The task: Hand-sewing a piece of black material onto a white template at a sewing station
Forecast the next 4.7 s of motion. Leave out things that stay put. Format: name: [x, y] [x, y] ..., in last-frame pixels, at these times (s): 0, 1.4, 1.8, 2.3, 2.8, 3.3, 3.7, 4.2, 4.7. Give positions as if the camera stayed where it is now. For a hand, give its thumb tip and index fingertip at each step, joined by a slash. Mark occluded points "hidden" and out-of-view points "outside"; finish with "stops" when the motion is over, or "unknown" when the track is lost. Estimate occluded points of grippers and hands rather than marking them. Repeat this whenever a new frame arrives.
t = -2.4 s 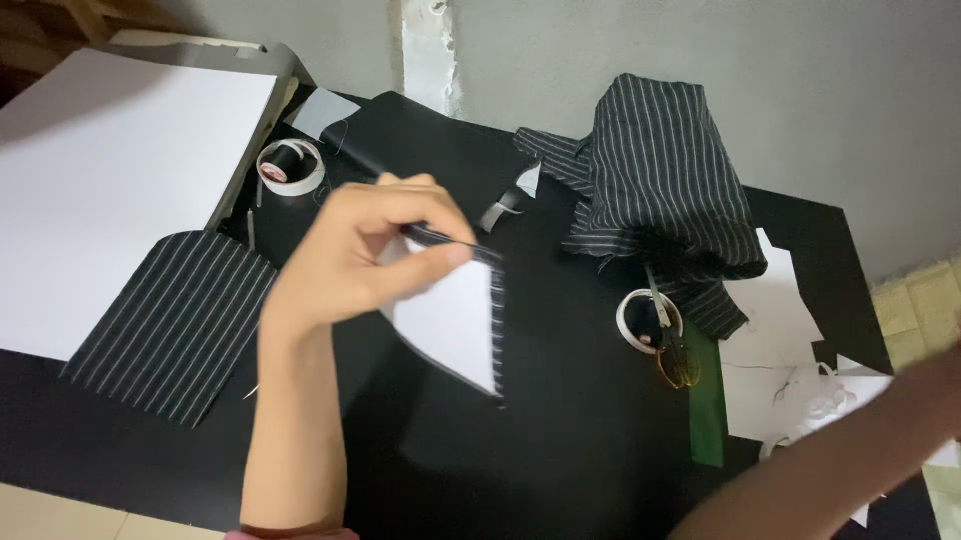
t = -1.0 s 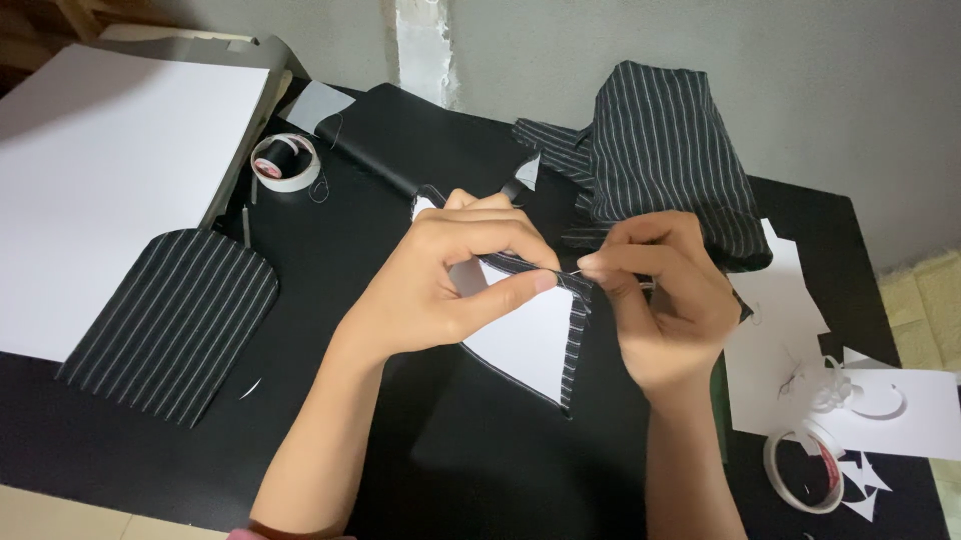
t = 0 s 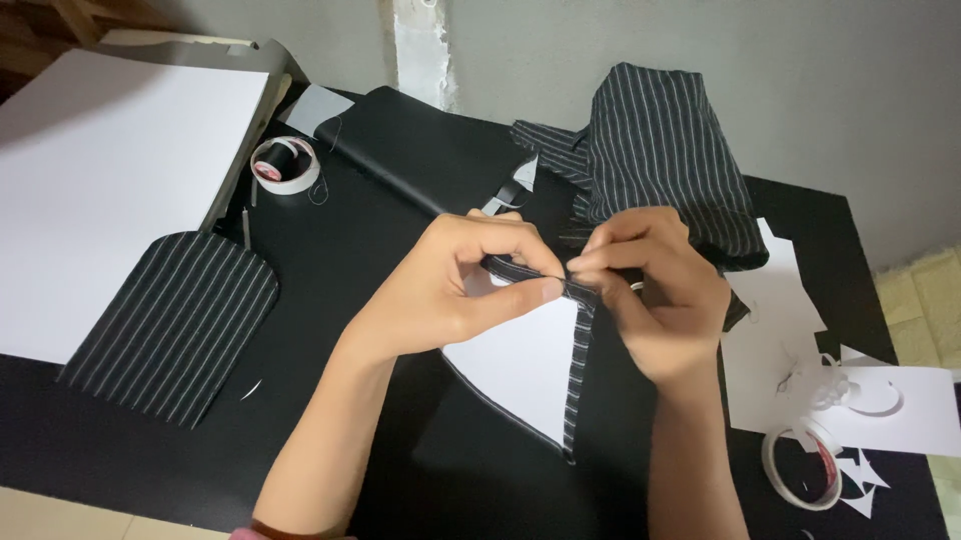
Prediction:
white template with black pinstriped fabric: [508, 348] [468, 283] [377, 236] [262, 205] [462, 256] [494, 267] [489, 267] [463, 244] [445, 227]
sewing needle with black thread: [569, 276] hidden hidden hidden hidden [569, 234] [569, 237] [575, 242] [581, 235]
left hand: [560, 288]/[558, 296] [525, 237]/[525, 244] [427, 168]/[430, 168] [272, 115]/[269, 124] [481, 186]/[481, 193] [561, 232]/[553, 240] [563, 236]/[555, 246] [570, 235]/[566, 246] [564, 225]/[561, 231]
right hand: [586, 264]/[580, 269] [547, 247]/[547, 266] [760, 263]/[762, 269] unknown

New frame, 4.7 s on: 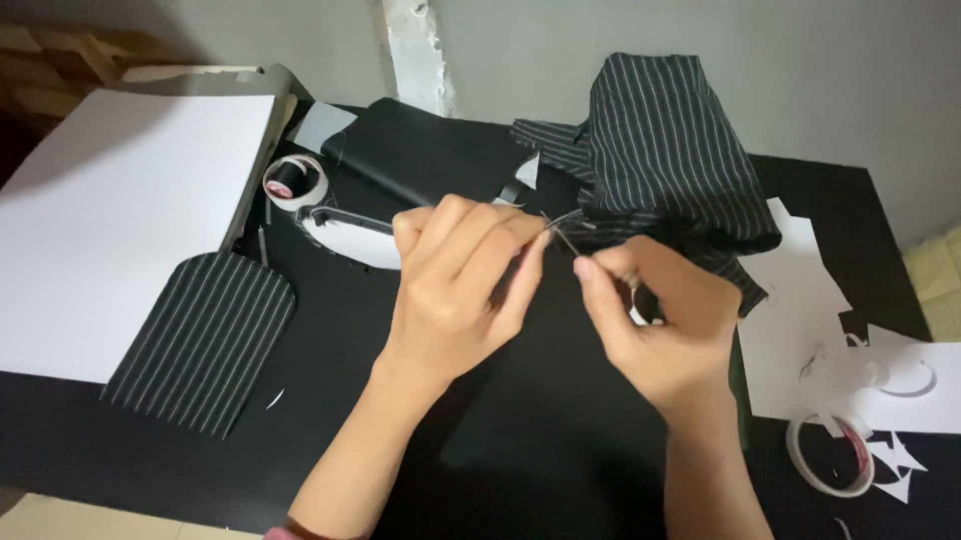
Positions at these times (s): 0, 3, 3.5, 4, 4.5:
white template with black pinstriped fabric: [428, 245] [453, 313] [491, 328] [490, 334] [490, 341]
sewing needle with black thread: [566, 240] hidden [554, 252] [554, 261] [557, 270]
left hand: [543, 234]/[541, 240] [486, 248]/[491, 254] [533, 265]/[535, 267] [536, 270]/[534, 277] [540, 279]/[543, 283]

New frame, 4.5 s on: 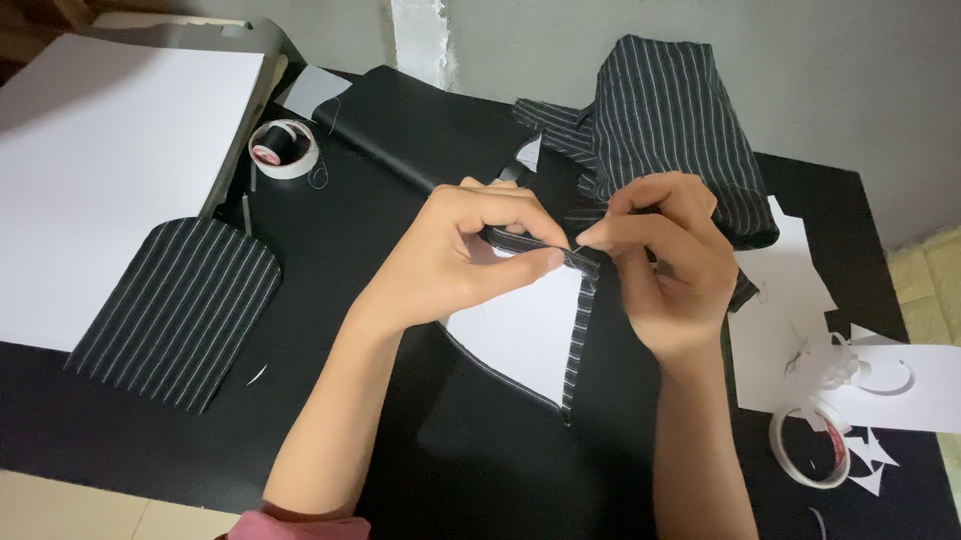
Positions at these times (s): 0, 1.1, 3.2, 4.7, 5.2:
white template with black pinstriped fabric: [508, 318] [516, 320] [424, 211] [486, 253] [497, 259]
sewing needle with black thread: [577, 249] [579, 242] hidden [579, 222] [582, 221]
left hand: [564, 256]/[567, 260] [563, 257]/[568, 256] [408, 127]/[413, 120] [566, 220]/[555, 233] [569, 222]/[561, 230]
right hand: [612, 217]/[587, 241] [589, 230]/[599, 224] [952, 254]/[923, 256] [598, 236]/[597, 228] [604, 237]/[598, 228]

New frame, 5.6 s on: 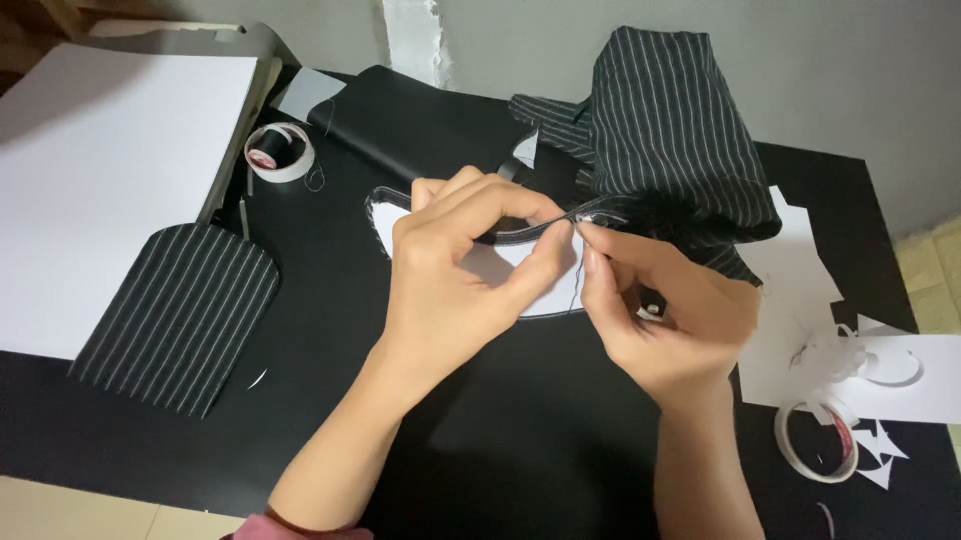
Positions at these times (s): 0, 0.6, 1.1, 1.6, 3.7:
white template with black pinstriped fabric: [488, 258] [433, 226] [431, 217] [434, 215] [423, 236]
sewing needle with black thread: [577, 225] [580, 221] [565, 206] [561, 199] hidden
left hand: [568, 227]/[559, 237] [568, 219]/[560, 245] [556, 198]/[542, 228] [559, 210]/[546, 230] [428, 157]/[428, 163]
right hand: [601, 237]/[593, 234] [600, 236]/[596, 237] [592, 232]/[587, 264] [666, 205]/[619, 200] unknown

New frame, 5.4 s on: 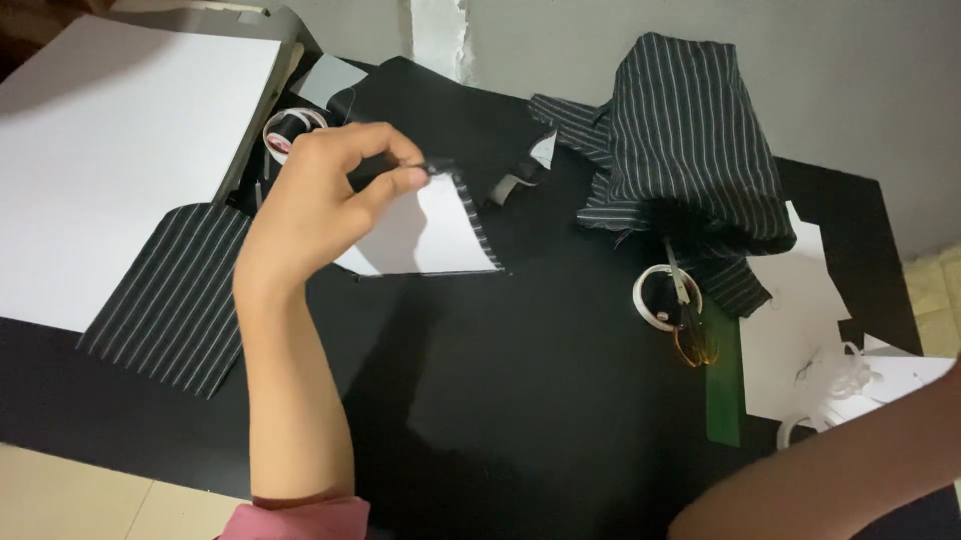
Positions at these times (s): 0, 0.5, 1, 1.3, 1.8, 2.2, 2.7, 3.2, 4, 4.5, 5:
white template with black pinstriped fabric: [405, 228] [355, 299] [508, 281] [534, 289] [540, 297] [540, 309] [552, 310] [545, 300] [321, 163] [222, 148] [469, 202]
left hand: [421, 172]/[420, 183] [401, 224]/[401, 238] [539, 205]/[539, 213] [570, 223]/[568, 234] [579, 233]/[579, 244] [585, 238]/[592, 246] [595, 239]/[596, 247] [594, 232]/[593, 235] [389, 71]/[377, 101] [218, 45]/[217, 74] [459, 127]/[464, 129]

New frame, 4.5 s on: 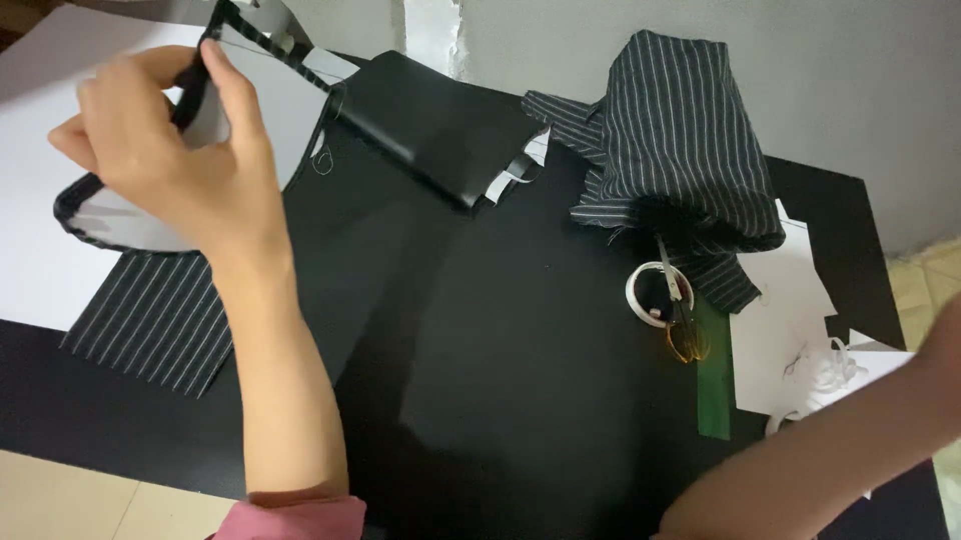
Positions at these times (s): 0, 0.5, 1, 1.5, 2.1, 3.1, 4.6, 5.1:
white template with black pinstriped fabric: [210, 150] [464, 207] [537, 267] [539, 266] [477, 221] [478, 211] [402, 156] [483, 286]
sewing needle with black thread: hidden hidden [601, 218] [605, 217] [598, 211] [596, 184] hidden hidden
left hand: [206, 45]/[204, 74] [454, 131]/[459, 133] [585, 211]/[583, 216] [591, 214]/[585, 222] [590, 199]/[580, 223] [597, 210]/[587, 219] [464, 130]/[456, 150] [508, 182]/[498, 190]

